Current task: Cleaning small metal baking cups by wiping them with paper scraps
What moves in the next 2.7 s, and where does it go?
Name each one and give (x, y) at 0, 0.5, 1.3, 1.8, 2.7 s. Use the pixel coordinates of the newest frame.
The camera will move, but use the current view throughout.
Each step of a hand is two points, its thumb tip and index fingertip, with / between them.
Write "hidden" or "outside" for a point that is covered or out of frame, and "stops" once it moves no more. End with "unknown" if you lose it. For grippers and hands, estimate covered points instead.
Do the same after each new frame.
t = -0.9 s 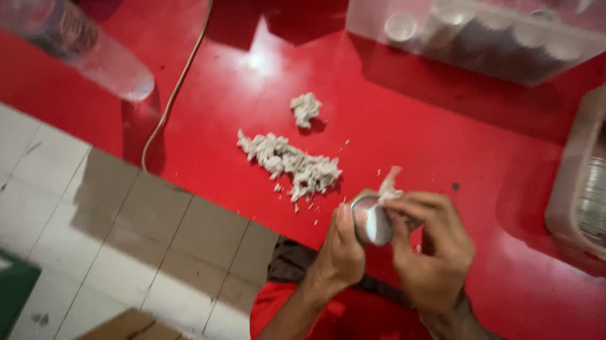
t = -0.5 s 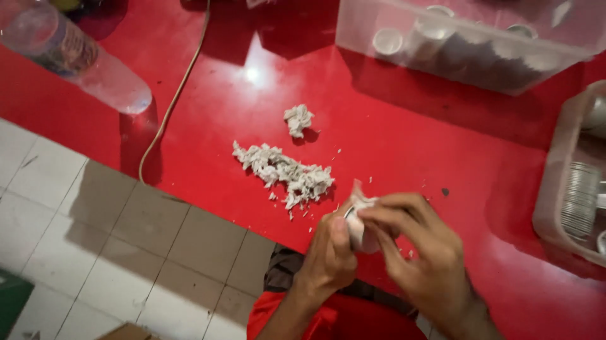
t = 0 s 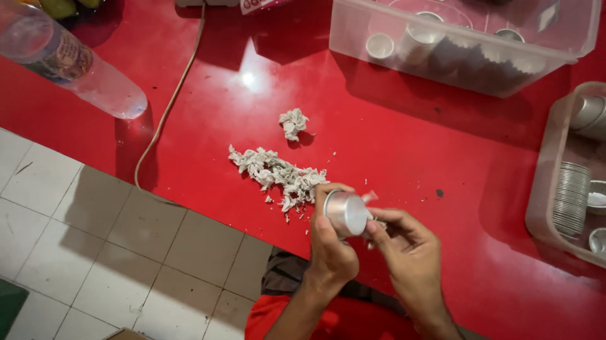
small metal baking cup: (346, 213) (374, 221) (376, 228) (379, 238) (428, 197)
white paper scrap: (374, 215) (389, 203) (415, 220) (438, 214) hidden
left hand: (325, 215)/(352, 196) (377, 234)/(377, 194) (399, 263)/(367, 192) (400, 270)/(367, 191) (451, 239)/(434, 164)
right hand: (370, 225)/(368, 214) (392, 208)/(389, 202) (417, 230)/(418, 220) (432, 223)/(429, 214) (451, 196)/(442, 197)

